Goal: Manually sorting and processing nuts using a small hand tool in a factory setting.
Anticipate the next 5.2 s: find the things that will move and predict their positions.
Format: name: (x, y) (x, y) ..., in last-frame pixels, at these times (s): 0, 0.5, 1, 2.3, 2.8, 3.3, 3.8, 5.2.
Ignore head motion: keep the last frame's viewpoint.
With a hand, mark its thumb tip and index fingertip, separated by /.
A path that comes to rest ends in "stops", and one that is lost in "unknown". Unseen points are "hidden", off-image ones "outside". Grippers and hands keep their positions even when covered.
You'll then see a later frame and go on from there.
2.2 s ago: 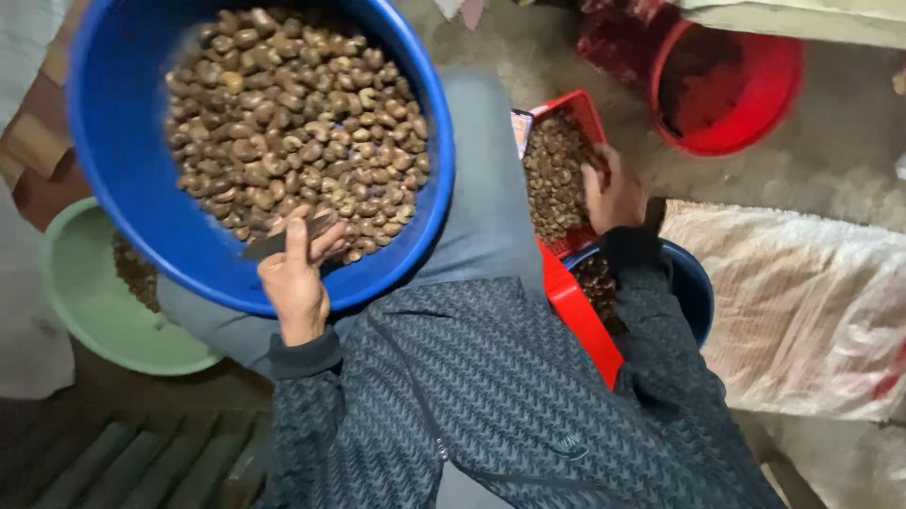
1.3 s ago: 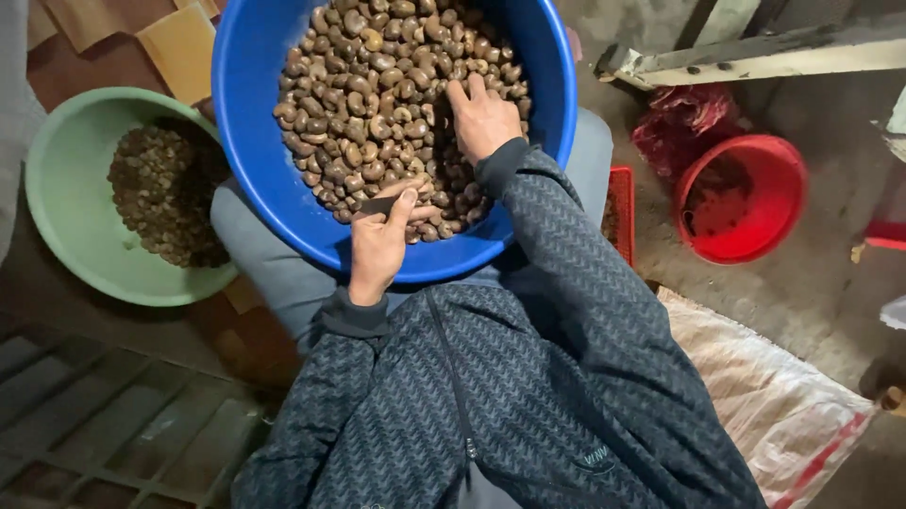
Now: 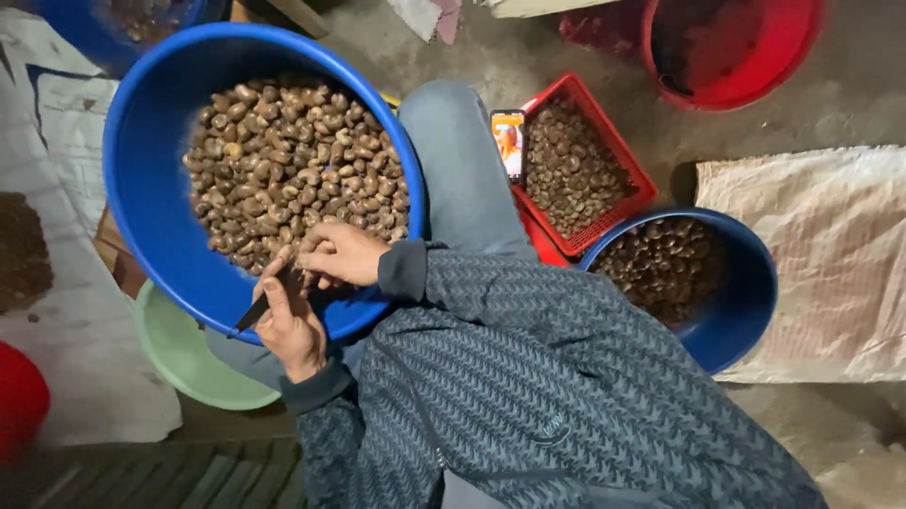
brown cashew nut: (302, 262) (303, 252) (302, 257) (303, 256) (300, 254) (314, 254) (324, 249) (307, 260)
left hand: (261, 281)/(276, 263) (271, 279)/(281, 259) (275, 282)/(279, 260) (269, 282)/(278, 261) (276, 279)/(283, 260) (282, 281)/(290, 260) (289, 281)/(297, 263) (287, 288)/(293, 268)
right hand: (304, 260)/(305, 254) (310, 252)/(308, 244) (312, 254)/(309, 249) (313, 256)/(306, 247) (310, 254)/(298, 240) (325, 256)/(304, 235) (334, 256)/(316, 229) (315, 267)/(301, 242)

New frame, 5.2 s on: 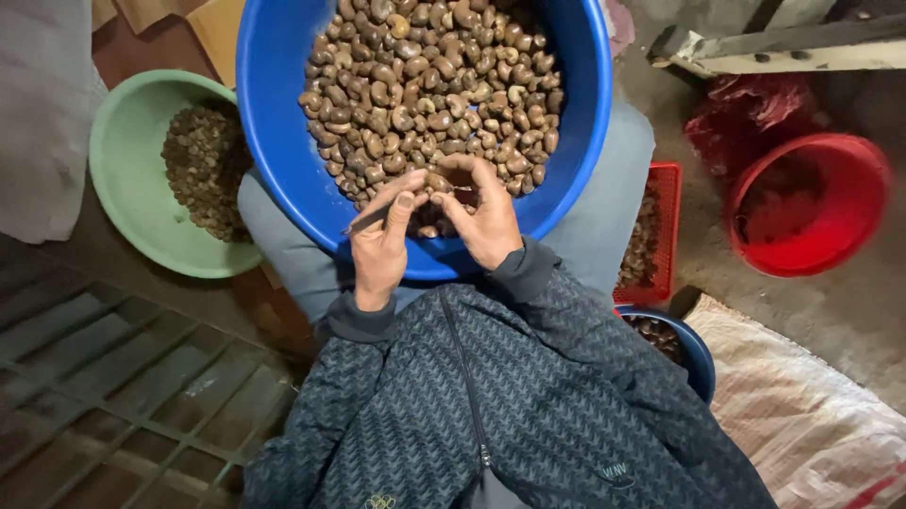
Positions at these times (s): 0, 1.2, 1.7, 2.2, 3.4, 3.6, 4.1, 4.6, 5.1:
small dark knife: (384, 211) (408, 193) (410, 198) (399, 201) (387, 210) (381, 207) (389, 215) (385, 215) (381, 213)
left hand: (406, 197)/(420, 181) (429, 184)/(441, 175) (429, 194)/(439, 179) (418, 195)/(428, 174) (412, 190)/(431, 175) (402, 190)/(422, 172) (416, 195)/(433, 179) (407, 197)/(425, 177) (405, 196)/(423, 177)
right hand: (439, 193)/(445, 161) (678, 303)/(687, 295) (529, 139)/(523, 112) (483, 123)/(484, 105) (446, 193)/(446, 173) (445, 195)/(445, 177) (451, 190)/(448, 174) (449, 192)/(448, 176) (450, 189)/(443, 190)

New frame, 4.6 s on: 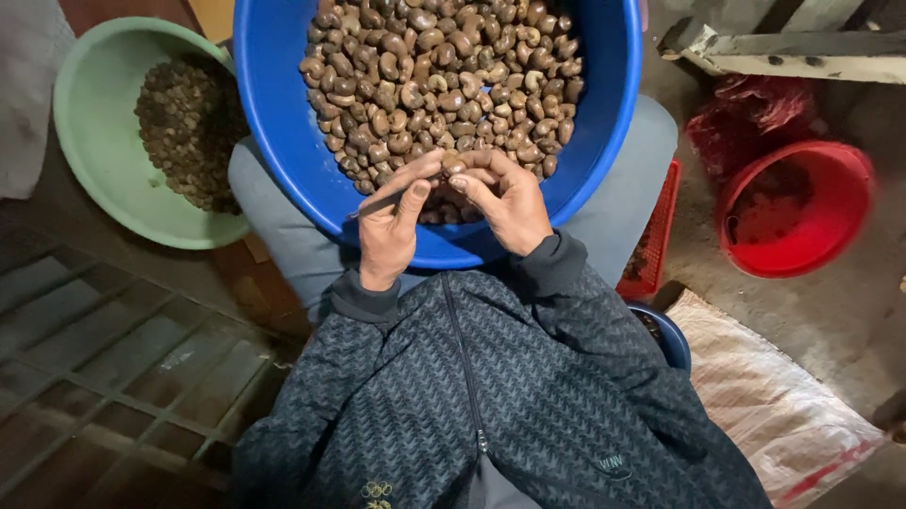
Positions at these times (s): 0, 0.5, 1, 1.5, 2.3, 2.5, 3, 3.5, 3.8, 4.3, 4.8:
small dark knife: (392, 199) (389, 196) (392, 200) (398, 184) (404, 178) (405, 178) (402, 178) (401, 183) (398, 180) (394, 181) (388, 181)
left hand: (418, 181)/(437, 162) (416, 180)/(436, 162) (418, 180)/(435, 159) (419, 170)/(435, 156) (421, 166)/(432, 150) (423, 165)/(435, 152) (421, 166)/(435, 151) (425, 171)/(437, 156) (412, 164)/(430, 147) (415, 166)/(425, 150) (410, 165)/(421, 149)
right hand: (460, 180)/(459, 162) (461, 177)/(452, 177) (463, 175)/(441, 181) (470, 173)/(457, 178) (652, 338)/(644, 342) (656, 307)/(662, 309) (582, 152)/(582, 118) (498, 134)/(501, 120) (464, 161)/(473, 151) (449, 167)/(443, 151) (451, 167)/(445, 145)

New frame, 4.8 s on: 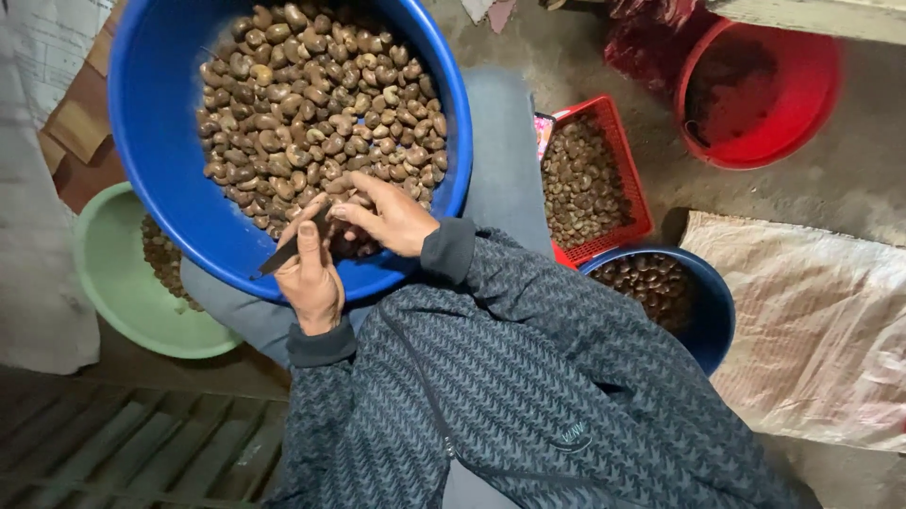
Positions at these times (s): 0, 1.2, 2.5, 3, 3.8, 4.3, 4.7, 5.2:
small dark knife: (293, 243) (292, 244) (302, 259) (304, 247) (298, 248) (297, 253) (284, 260) (282, 260)
brown cashew nut: (337, 198) (338, 197) (351, 217) (347, 219) (346, 206) (343, 207) (338, 209) (334, 212)
left hand: (304, 222)/(311, 203) (309, 225)/(322, 206) (330, 233)/(339, 217) (317, 232)/(328, 219) (312, 229)/(317, 209) (316, 234)/(322, 215) (305, 237)/(311, 216) (300, 237)/(306, 218)
right hand: (343, 207)/(334, 189) (343, 205)/(334, 184) (355, 228)/(339, 196) (352, 229)/(341, 196) (350, 216)/(343, 180) (348, 220)/(339, 185) (345, 215)/(333, 187) (341, 222)/(324, 190)

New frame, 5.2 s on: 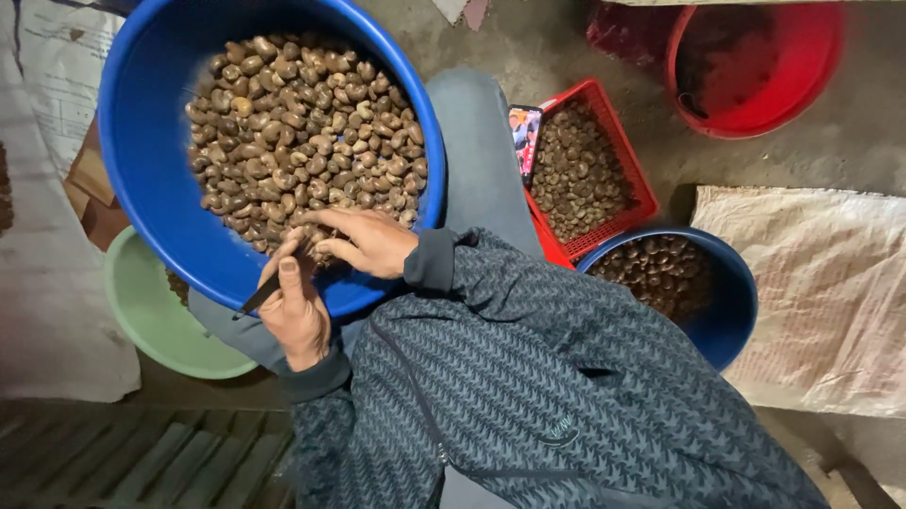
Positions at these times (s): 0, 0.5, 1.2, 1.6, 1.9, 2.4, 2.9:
small dark knife: (270, 284) (274, 280) (271, 277) (271, 277) (271, 276) (273, 275) (288, 264)
left hand: (285, 260)/(291, 242) (290, 256)/(296, 240) (284, 257)/(291, 238) (282, 258)/(284, 239) (282, 256)/(288, 235) (285, 256)/(290, 237) (300, 246)/(309, 231)
right hand: (321, 242)/(304, 214) (323, 242)/(308, 216) (328, 233)/(310, 221) (330, 233)/(310, 222) (332, 227)/(311, 213) (331, 228)/(309, 216) (425, 146)/(412, 130)

